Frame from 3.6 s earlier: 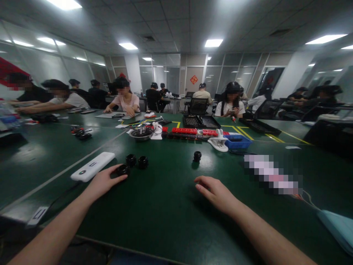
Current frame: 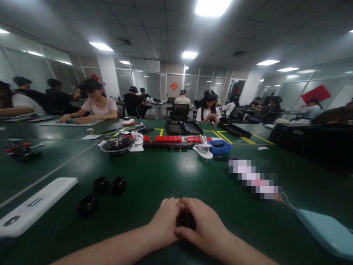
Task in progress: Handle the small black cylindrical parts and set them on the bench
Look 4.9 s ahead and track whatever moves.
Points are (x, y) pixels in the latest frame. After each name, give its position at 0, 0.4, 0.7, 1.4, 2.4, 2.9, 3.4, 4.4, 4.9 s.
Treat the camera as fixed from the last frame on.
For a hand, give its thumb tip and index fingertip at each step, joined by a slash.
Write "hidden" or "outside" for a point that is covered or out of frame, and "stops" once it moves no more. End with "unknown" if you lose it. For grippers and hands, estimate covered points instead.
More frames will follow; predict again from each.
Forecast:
small black cylindrical part: (185, 219) (185, 214) stops
left hand: (189, 235)/(190, 217) (189, 228)/(185, 212) (189, 228)/(183, 213) (188, 226)/(185, 211) (188, 227)/(185, 212) (190, 227)/(185, 213) stops
right hand: (179, 232)/(178, 206) (184, 226)/(185, 206) (189, 225)/(179, 207) (190, 220)/(181, 209) (190, 224)/(182, 208) (189, 223)/(183, 208) (188, 224)/(183, 206) (189, 219)/(185, 203) (188, 216)/(183, 192)

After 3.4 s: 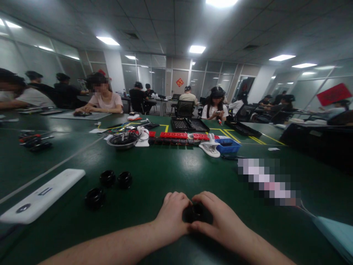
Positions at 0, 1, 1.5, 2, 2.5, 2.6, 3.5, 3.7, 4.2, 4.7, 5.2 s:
small black cylindrical part: (194, 212) (192, 214) (192, 214) (194, 214) (197, 217) (197, 217) (192, 206) stops
left hand: (198, 229)/(191, 212) (199, 231)/(191, 213) (198, 229)/(191, 212) (198, 231)/(191, 210) (201, 233)/(194, 214) (200, 235)/(194, 213) (194, 217)/(187, 205) (190, 216)/(187, 207) (190, 217)/(188, 206) (193, 219)/(188, 207) (193, 218)/(187, 208)
right hand: (196, 224)/(191, 205) (197, 220)/(193, 202) (196, 216)/(191, 191) (142, 247)/(143, 221) outside/(151, 246) outside/(152, 249) (193, 206)/(192, 188) (189, 211)/(189, 198) (191, 210)/(189, 195) (195, 209)/(190, 194) (196, 214)/(191, 191)

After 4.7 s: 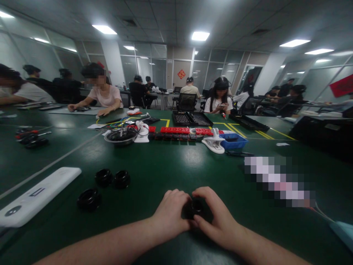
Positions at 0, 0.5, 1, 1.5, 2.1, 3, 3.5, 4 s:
left hand: (196, 223)/(190, 209) (195, 222)/(189, 210) (197, 223)/(191, 210) (196, 223)/(189, 211) (196, 222)/(189, 211) (194, 221)/(189, 210) (189, 215)/(186, 206) (189, 215)/(186, 208)

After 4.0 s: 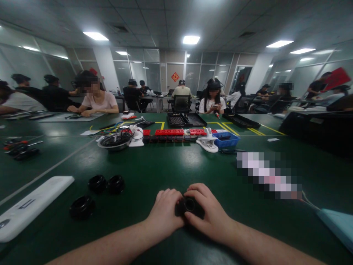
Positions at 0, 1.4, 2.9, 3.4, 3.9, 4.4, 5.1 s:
right hand: (189, 213)/(184, 199) (187, 217)/(186, 194) (191, 213)/(185, 190) (191, 216)/(185, 189) (193, 216)/(185, 187) (193, 210)/(187, 191) (194, 208)/(187, 187)

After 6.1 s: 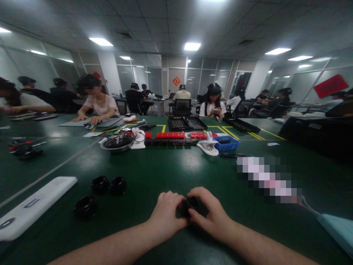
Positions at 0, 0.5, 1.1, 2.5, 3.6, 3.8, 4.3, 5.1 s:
right hand: (193, 209)/(188, 199) (191, 210)/(190, 200) (199, 197)/(194, 201) (194, 213)/(188, 192) (190, 216)/(187, 191) (191, 215)/(186, 190) (192, 210)/(189, 190) (191, 216)/(187, 190)

